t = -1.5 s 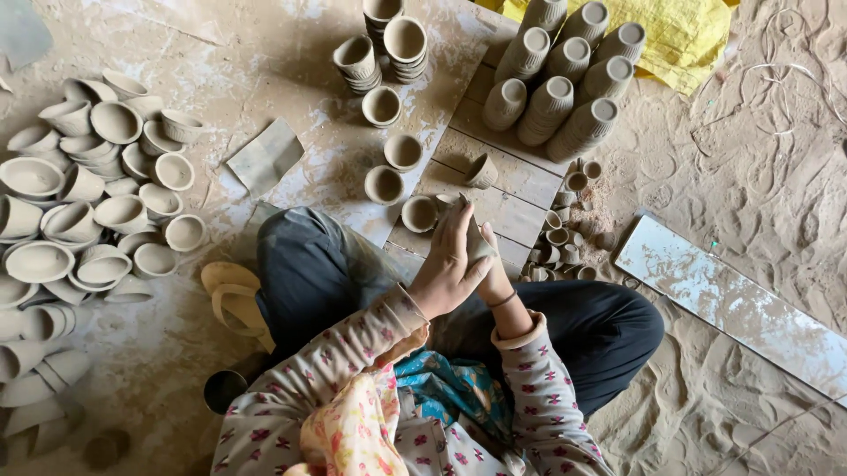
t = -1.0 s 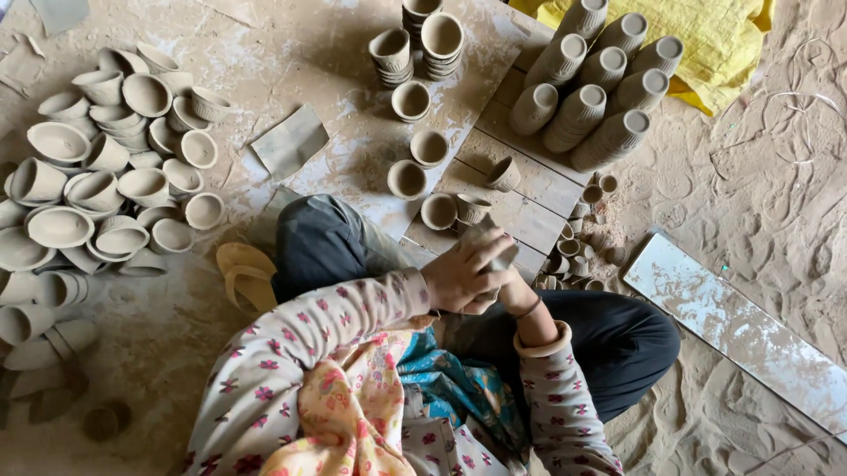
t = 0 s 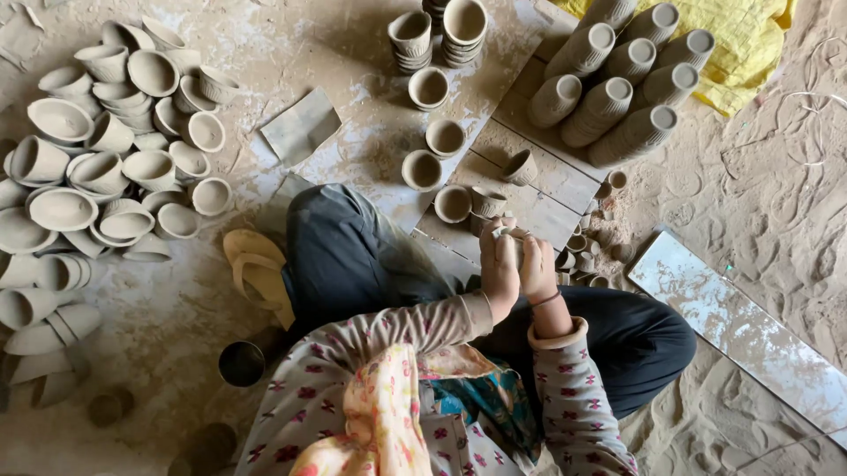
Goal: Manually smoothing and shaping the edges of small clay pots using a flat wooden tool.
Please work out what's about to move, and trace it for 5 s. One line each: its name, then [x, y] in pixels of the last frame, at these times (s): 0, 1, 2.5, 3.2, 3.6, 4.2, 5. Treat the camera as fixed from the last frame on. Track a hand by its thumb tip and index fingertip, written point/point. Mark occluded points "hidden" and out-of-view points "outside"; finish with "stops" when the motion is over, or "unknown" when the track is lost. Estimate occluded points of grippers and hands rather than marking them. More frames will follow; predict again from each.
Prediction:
flat grey sanding sheet: [504, 230] [522, 255] [520, 229] [505, 227] [518, 227] [523, 216] [522, 227]
left hand: [507, 238]/[511, 223] [495, 306]/[531, 296] [524, 247]/[530, 219] [510, 232]/[516, 215] [519, 271]/[536, 248] [521, 248]/[533, 231] [521, 269]/[540, 244]

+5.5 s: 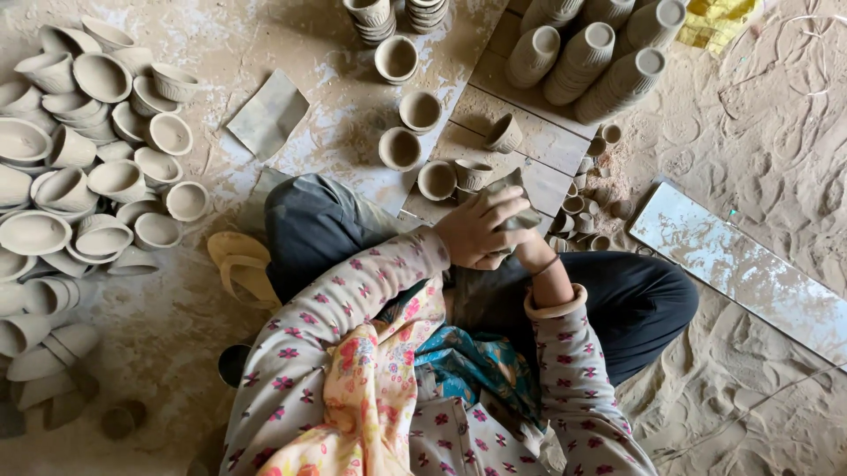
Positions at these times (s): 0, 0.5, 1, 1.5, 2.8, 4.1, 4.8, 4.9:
flat grey sanding sheet: [511, 202] [509, 193] [500, 191] [487, 192] [482, 193] [480, 197] [480, 193] [493, 189]
left hand: [511, 247]/[526, 220] [514, 235]/[528, 209] [502, 198]/[507, 174] [492, 202]/[498, 183] [490, 196]/[492, 178] [485, 205]/[491, 189] [481, 196]/[486, 182] [493, 198]/[498, 180]
right hand: [499, 217]/[490, 206] [503, 214]/[496, 198] [502, 201]/[500, 187] [496, 202]/[485, 209] [503, 202]/[494, 198] stops

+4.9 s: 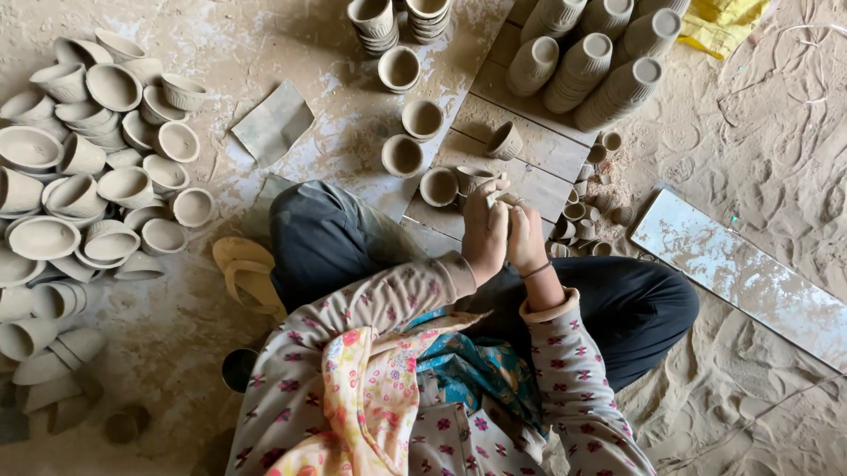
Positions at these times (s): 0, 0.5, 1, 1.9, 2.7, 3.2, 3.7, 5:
small clay pot: hidden hidden hidden hidden hidden [505, 222] [529, 210] [522, 204]
flat grey sanding sheet: [498, 197] [491, 200] [513, 209] [489, 197] [508, 199] [492, 200] [464, 174] [500, 192]
left hand: [497, 205]/[503, 188] [507, 213]/[510, 190] [508, 263]/[531, 239] [494, 204]/[500, 190] [514, 209]/[516, 189] [498, 211]/[505, 202] [456, 183]/[466, 161] [513, 217]/[500, 173]
right hand: [509, 211]/[495, 207] [509, 214]/[497, 208] [504, 227]/[493, 216] [506, 210]/[498, 208] [513, 209]/[503, 209] [506, 210]/[503, 198] [544, 183]/[511, 188] [551, 185]/[526, 182]

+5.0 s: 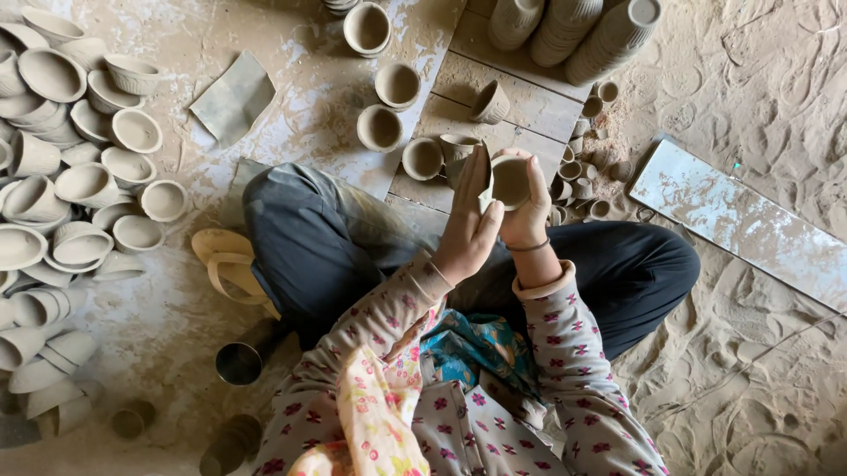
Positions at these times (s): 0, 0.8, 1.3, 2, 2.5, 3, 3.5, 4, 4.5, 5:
small clay pot: [508, 181] [511, 185] [511, 188] [520, 181] [518, 183] [513, 186] [509, 186] [498, 194] [497, 197] [506, 192]
flat grey sanding sheet: [483, 172] [484, 148] [483, 146] [499, 174] [496, 180] [490, 187] [484, 149] [476, 142] [475, 146] [480, 150]
left hand: [498, 199]/[481, 151] [502, 163]/[476, 126] [498, 159]/[480, 124] [516, 192]/[491, 151] [517, 201]/[489, 162] [509, 200]/[482, 160] [501, 162]/[485, 127] [489, 155]/[478, 121] [489, 162]/[474, 130] [495, 161]/[481, 128]
right hand: [537, 159]/[510, 156] [533, 162]/[509, 157] [532, 162]/[506, 159] [540, 166]/[512, 165] [540, 166]/[512, 164] [533, 167]/[505, 167] [528, 164]/[506, 159] [520, 170]/[503, 168] [517, 172]/[499, 171] [524, 168]/[504, 167]

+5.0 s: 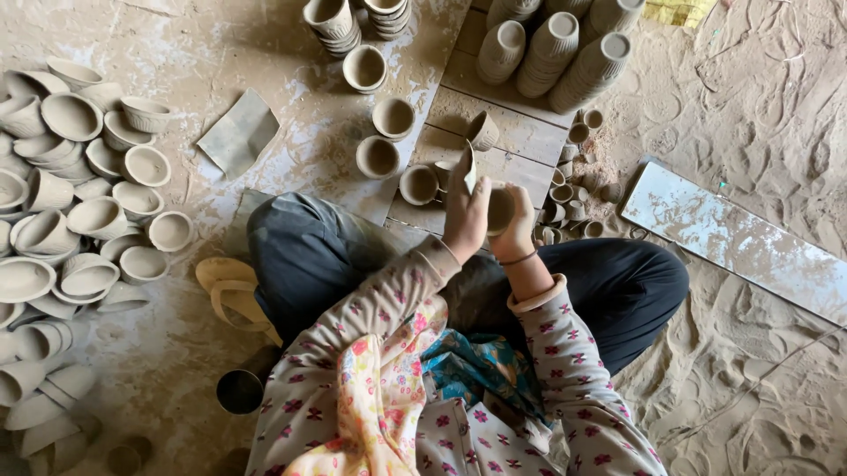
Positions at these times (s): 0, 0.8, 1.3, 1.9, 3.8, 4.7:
small clay pot: [498, 209] [481, 199] [477, 204] [479, 214] hidden hidden
flat grey sanding sheet: [470, 168] [453, 173] [468, 184] [474, 185] [514, 199] [489, 201]
left hand: [484, 177]/[470, 149] [458, 193]/[451, 147] [458, 208]/[470, 162] [465, 209]/[477, 164] [499, 217]/[529, 194] [485, 221]/[510, 189]
right hand: [513, 186]/[495, 186] [508, 181]/[476, 177] [500, 185]/[478, 183] [496, 181]/[459, 186] [506, 196]/[503, 182] [497, 197]/[485, 191]

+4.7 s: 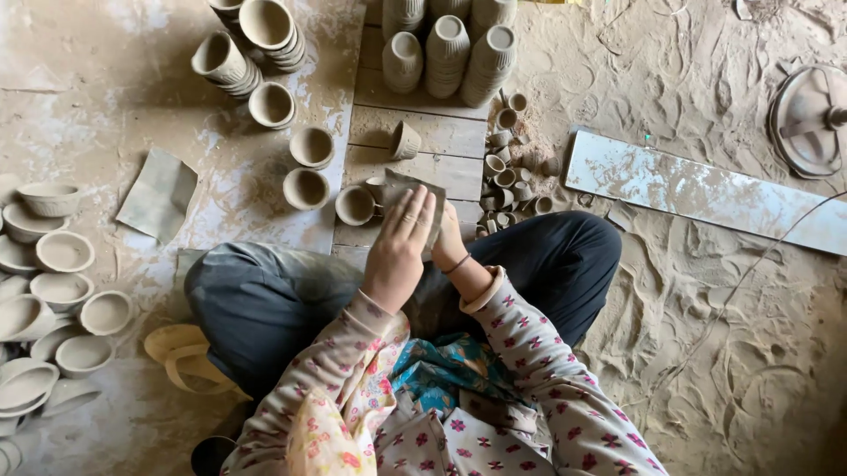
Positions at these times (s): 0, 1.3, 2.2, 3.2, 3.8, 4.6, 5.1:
small clay pot: hidden [430, 225] [430, 221] [435, 212] [432, 225] [429, 208] [439, 217]
flat grey sanding sheet: [413, 208] [401, 196] [418, 235] [419, 216] [419, 232] stops
left hand: [415, 227]/[429, 192] [403, 220]/[409, 183] [433, 251]/[439, 225] [424, 241]/[438, 219] [433, 249]/[436, 228] [429, 236]/[439, 214] [437, 251]/[446, 224]
right hand: [429, 201]/[417, 198] [433, 204]/[423, 193] [440, 190]/[423, 194] [451, 184]/[428, 193] [440, 188]/[422, 201] [441, 189]/[424, 186] [452, 187]/[440, 197]

